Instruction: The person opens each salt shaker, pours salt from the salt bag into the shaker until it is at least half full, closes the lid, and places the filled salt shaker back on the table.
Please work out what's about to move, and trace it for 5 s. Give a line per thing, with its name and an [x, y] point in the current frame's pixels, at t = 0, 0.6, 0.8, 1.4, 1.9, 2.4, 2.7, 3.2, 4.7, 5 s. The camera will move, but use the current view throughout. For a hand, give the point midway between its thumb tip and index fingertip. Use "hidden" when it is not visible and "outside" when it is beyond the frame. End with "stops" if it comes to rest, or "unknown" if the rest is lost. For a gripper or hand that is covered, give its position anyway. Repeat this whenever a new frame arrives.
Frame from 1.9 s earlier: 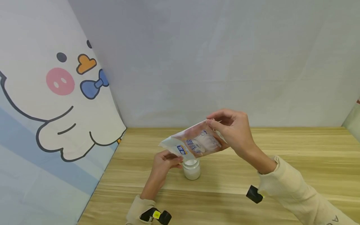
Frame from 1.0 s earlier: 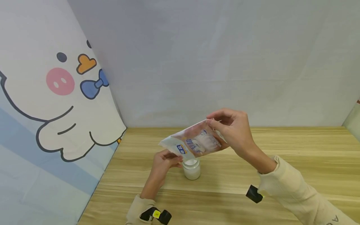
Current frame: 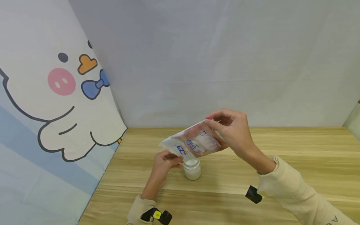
pink and white salt bag: [195, 140] [195, 140] [195, 141] [194, 141] [192, 140] [192, 141] [192, 141] [192, 141] [206, 144] [211, 152]
left hand: [180, 153] [180, 154] [180, 154] [179, 154] [179, 154] [179, 154] [179, 154] [179, 154] [177, 147] [179, 141]

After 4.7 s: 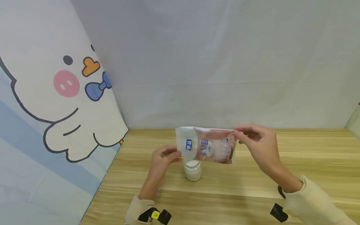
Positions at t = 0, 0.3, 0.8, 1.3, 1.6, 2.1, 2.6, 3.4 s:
pink and white salt bag: [207, 145] [212, 152] [219, 163] [224, 171] [225, 175] [231, 177] stops
left hand: [179, 148] [181, 142] [193, 139] [205, 138] [208, 141] [214, 145] [215, 148] [215, 159]
right hand: [230, 131] [238, 149] [240, 176] [239, 193] [240, 199] [244, 202] stops

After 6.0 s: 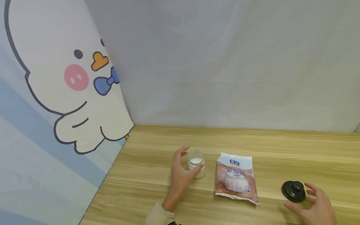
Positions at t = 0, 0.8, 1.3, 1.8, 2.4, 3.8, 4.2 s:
black salt shaker lid: [294, 191] [290, 188] [286, 189] [280, 182] [263, 168] [205, 153] [196, 155]
left hand: [193, 153] [194, 158] [194, 159] stops
right hand: [286, 186] [277, 180] [272, 181] [266, 177] [251, 163] [199, 151] [191, 154]

